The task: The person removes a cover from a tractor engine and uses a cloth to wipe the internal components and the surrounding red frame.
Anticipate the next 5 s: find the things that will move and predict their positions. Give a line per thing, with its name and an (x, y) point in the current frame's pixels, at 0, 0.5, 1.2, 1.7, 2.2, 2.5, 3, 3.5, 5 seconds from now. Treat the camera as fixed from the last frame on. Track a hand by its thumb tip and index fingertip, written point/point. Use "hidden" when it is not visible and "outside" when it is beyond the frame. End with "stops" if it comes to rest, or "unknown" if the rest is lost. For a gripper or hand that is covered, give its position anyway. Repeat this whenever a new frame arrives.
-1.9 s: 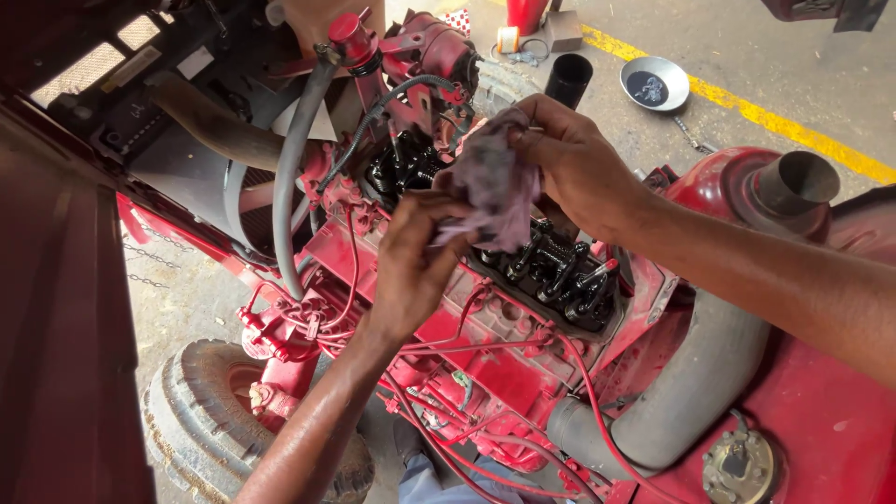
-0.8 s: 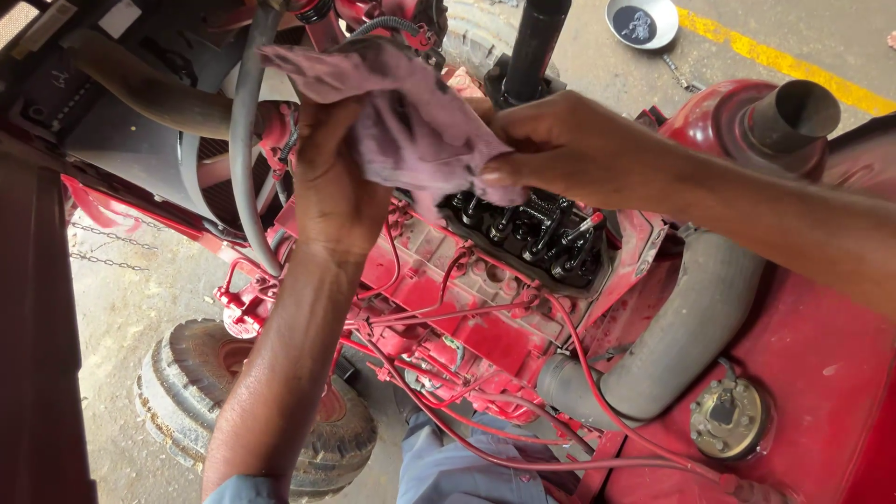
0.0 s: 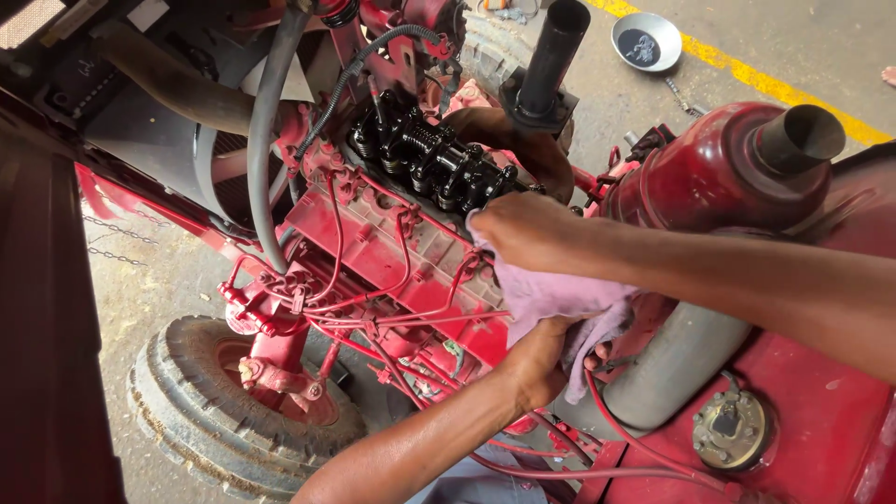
stained pink cloth: (563, 301) (510, 259) (536, 258) (530, 253) (517, 248) (540, 255) (557, 263) (596, 287) (569, 249)
left hand: (588, 316)/(609, 326) (534, 262)/(548, 276) (554, 267)/(574, 271) (547, 264)/(563, 271) (528, 259)/(547, 268) (551, 266)/(576, 271) (562, 275)/(576, 289) (595, 296)/(608, 305) (525, 262)/(536, 243)
right hand: (487, 238)/(489, 239) (437, 196)/(426, 196) (478, 212)/(448, 205) (467, 208)/(453, 203) (460, 204)/(441, 195) (478, 217)/(455, 212) (488, 226)/(459, 215) (520, 261)/(512, 258) (590, 207)/(593, 202)

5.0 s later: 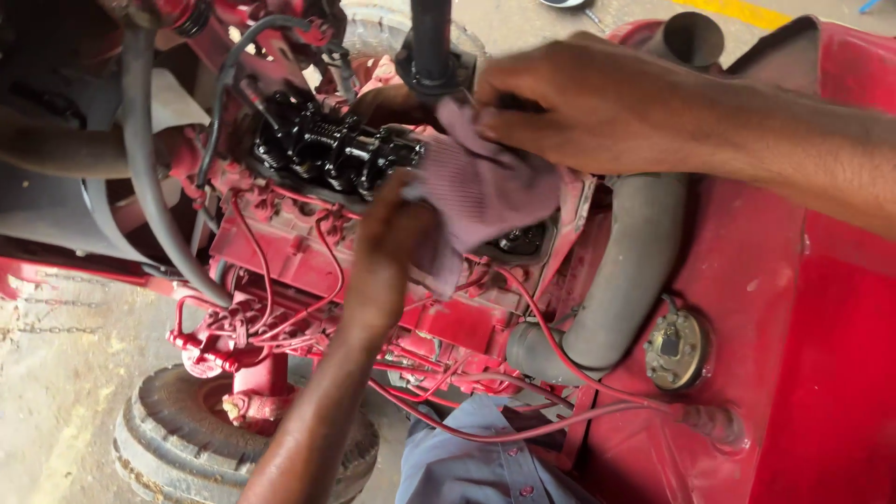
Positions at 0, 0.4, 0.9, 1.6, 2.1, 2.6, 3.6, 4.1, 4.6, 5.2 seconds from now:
stained pink cloth: (479, 189) (450, 212) (476, 216) (509, 221) (516, 189) (478, 236) (498, 272) (507, 271) (507, 283) (489, 299)
left hand: (434, 215)/(443, 188) (440, 206)/(442, 185) (517, 243)/(521, 229) (488, 251)/(482, 198) (438, 211)/(454, 198) (442, 160)/(456, 174) (429, 229)/(446, 210) (521, 237)/(519, 225) (529, 227)/(534, 215) (507, 250)/(499, 253)
right hand: (488, 135)/(494, 125) (477, 201)/(445, 183) (540, 137)/(505, 121) (550, 165)/(554, 156) (565, 85)/(545, 62) (537, 198)/(516, 139) (523, 171)/(522, 166) (524, 159)/(513, 146) (518, 189)/(499, 177) (514, 198)/(499, 189)

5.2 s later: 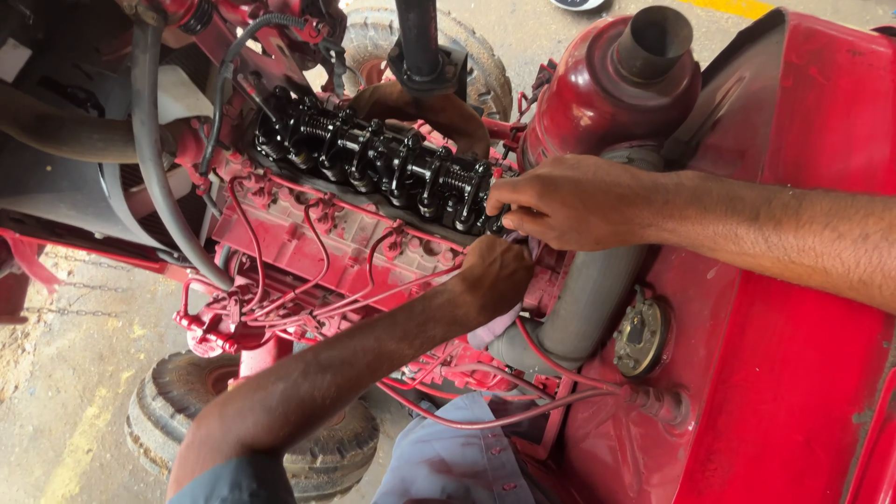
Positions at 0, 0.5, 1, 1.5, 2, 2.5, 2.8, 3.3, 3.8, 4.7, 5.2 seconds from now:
stained pink cloth: (497, 322) (494, 310) (437, 234) (400, 142) (472, 222) (460, 225) (453, 226) (463, 205) (462, 136) hidden hidden
left hand: (514, 273)/(507, 276) (510, 269)/(508, 273) (393, 185)/(405, 193) (354, 83)/(359, 79) (547, 198)/(542, 210) (562, 201)/(548, 200) (550, 198)/(546, 196) (495, 174)/(489, 176) (444, 74)/(453, 107) (343, 78)/(334, 65) (273, 138)/(271, 131)
right hand: (510, 223)/(497, 214) (514, 224)/(498, 219) (512, 183)/(504, 175) (538, 165)/(521, 158) (552, 147)/(534, 153) (550, 151)/(534, 157) (546, 153)/(531, 164) (543, 162)/(532, 173) (542, 161)/(532, 162) unknown

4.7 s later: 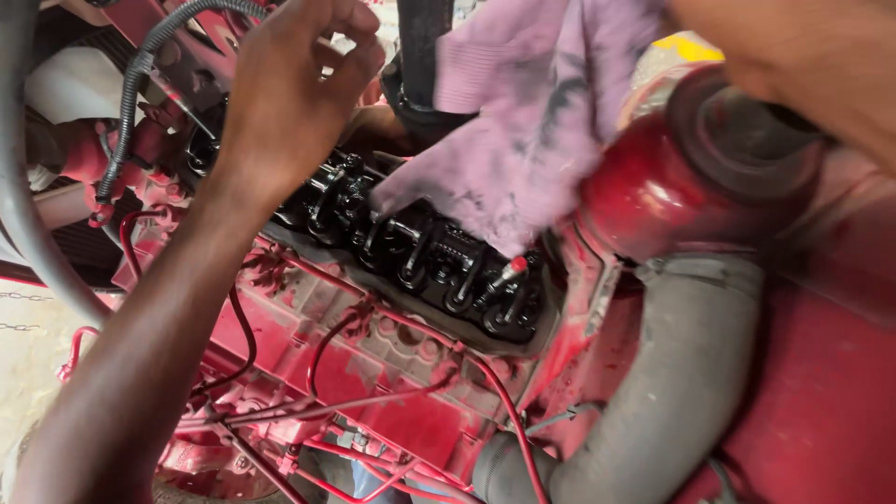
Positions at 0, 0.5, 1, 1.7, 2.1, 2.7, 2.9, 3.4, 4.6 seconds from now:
stained pink cloth: hidden hidden (702, 147) (586, 269) (590, 254) (532, 247) (521, 246) (487, 225) (474, 198)
left hand: (380, 51)/(368, 31) (284, 134)/(280, 122) (327, 256)/(339, 239) (470, 327)/(485, 298) (467, 325)/(480, 300) (486, 332)/(498, 304) (492, 338)/(505, 311) (489, 337)/(504, 311) (499, 343)/(511, 314)

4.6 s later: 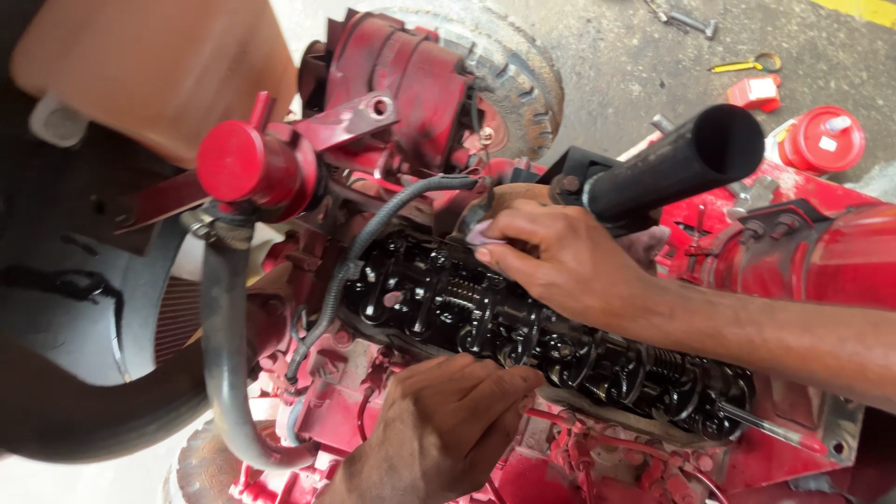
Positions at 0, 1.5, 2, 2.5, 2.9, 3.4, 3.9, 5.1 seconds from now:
stained pink cloth: (484, 234) (488, 201) (510, 247) (582, 263) (597, 269) (662, 281) (600, 348) (394, 349)
left hand: (519, 401)/(530, 375) (526, 408)/(532, 381) (524, 401)/(527, 375) (521, 394)/(524, 374) (518, 393)/(521, 367) (508, 326)/(513, 256) (542, 378)/(558, 321) (392, 418)/(402, 382)
right hand: (484, 250)/(482, 237) (485, 259)/(478, 252) (539, 281)/(505, 275) (626, 298)/(601, 296) (656, 301)/(646, 288) (810, 262)/(720, 266) (663, 311)/(591, 238) (379, 276)/(348, 258)

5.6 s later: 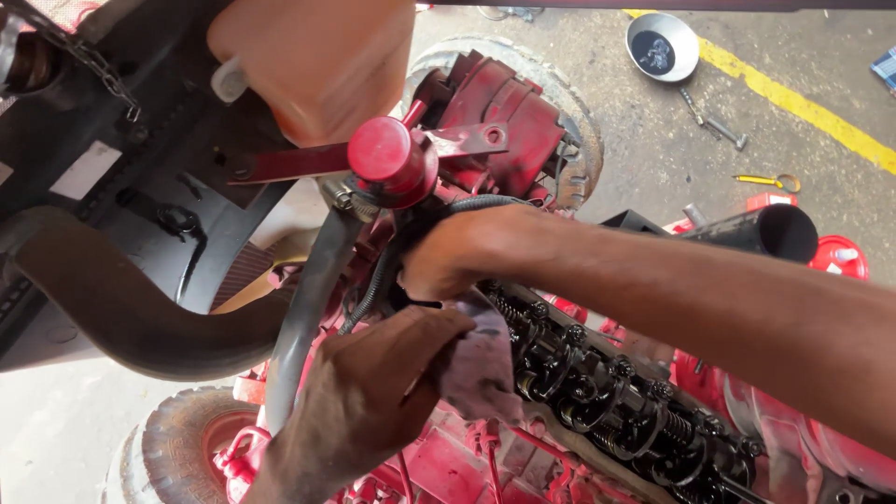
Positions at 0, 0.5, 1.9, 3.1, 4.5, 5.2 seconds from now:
stained pink cloth: (479, 361) (458, 352) (440, 348) (426, 345) (338, 363) (388, 295)
left hand: (434, 363)/(458, 317) (421, 356)/(447, 304) (449, 356)/(444, 295) (435, 344)/(426, 283) (305, 384)/(296, 296) (379, 331)/(391, 287)
right hand: (427, 296)/(419, 285) (440, 292)/(435, 282) (426, 291)/(428, 280) (455, 276)/(452, 273) (412, 323)/(401, 296) (401, 282)/(391, 261)

